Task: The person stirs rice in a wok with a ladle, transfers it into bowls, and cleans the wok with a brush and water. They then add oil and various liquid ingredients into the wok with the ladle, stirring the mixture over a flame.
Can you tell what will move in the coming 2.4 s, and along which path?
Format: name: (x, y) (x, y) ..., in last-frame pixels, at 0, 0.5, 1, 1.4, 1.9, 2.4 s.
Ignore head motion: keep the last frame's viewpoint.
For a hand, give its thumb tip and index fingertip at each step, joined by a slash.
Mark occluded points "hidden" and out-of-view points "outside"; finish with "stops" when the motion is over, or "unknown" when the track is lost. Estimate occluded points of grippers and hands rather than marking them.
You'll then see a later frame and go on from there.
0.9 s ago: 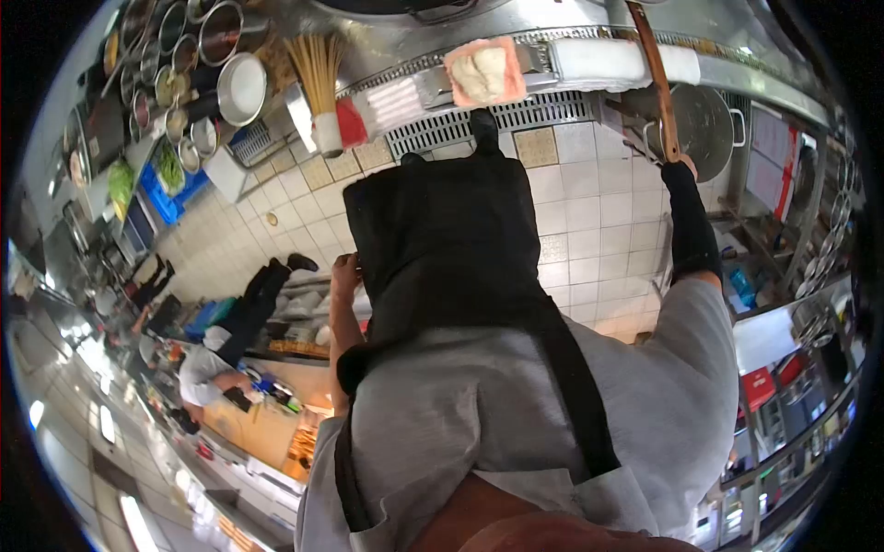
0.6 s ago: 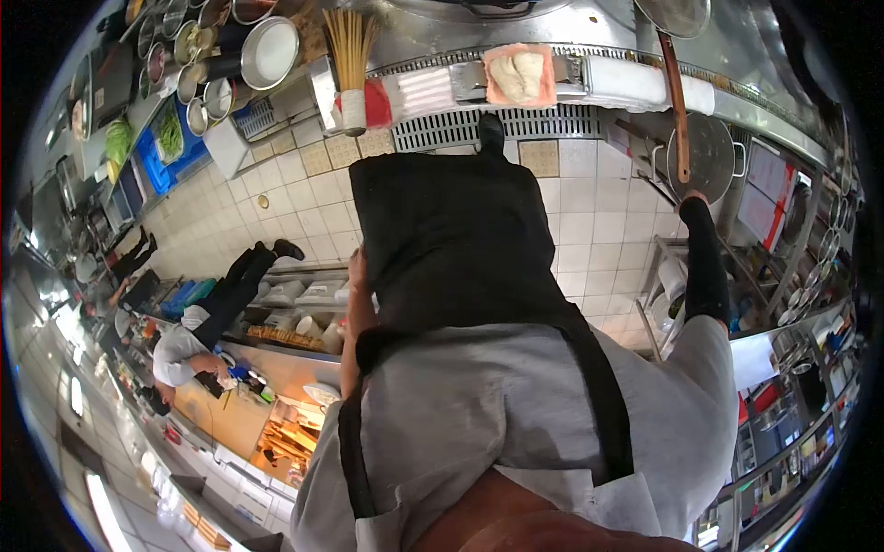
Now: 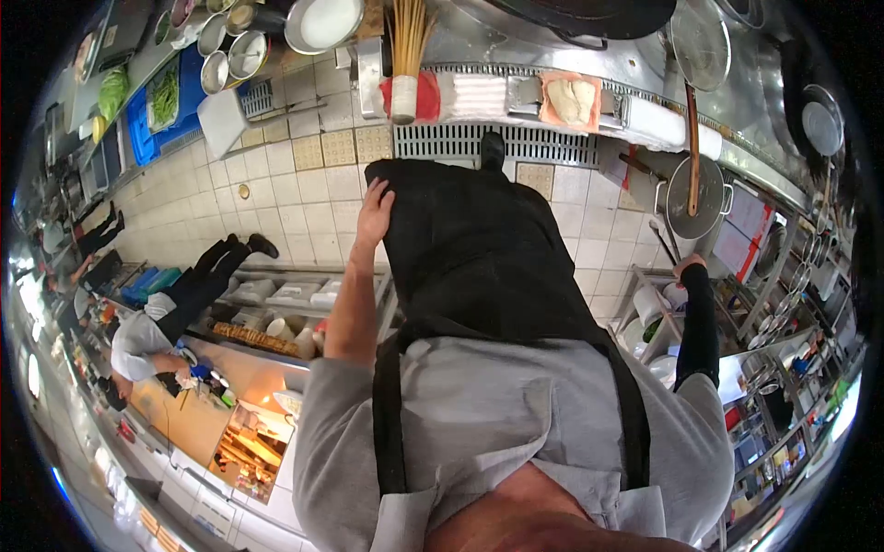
metal tongs: (667, 244) (651, 272) (569, 272) (517, 213) (326, 181) (327, 218)
left hand: (394, 193)/(390, 180) (371, 198)/(371, 197) (327, 193)/(325, 195) (311, 184)/(314, 191) (316, 202)/(343, 198) (333, 219)/(345, 212)
right hand: (679, 264)/(681, 273) (651, 294)/(651, 306) (572, 315)/(582, 312) (528, 233)/(544, 229) (352, 190)/(352, 175) (353, 171)/(354, 175)

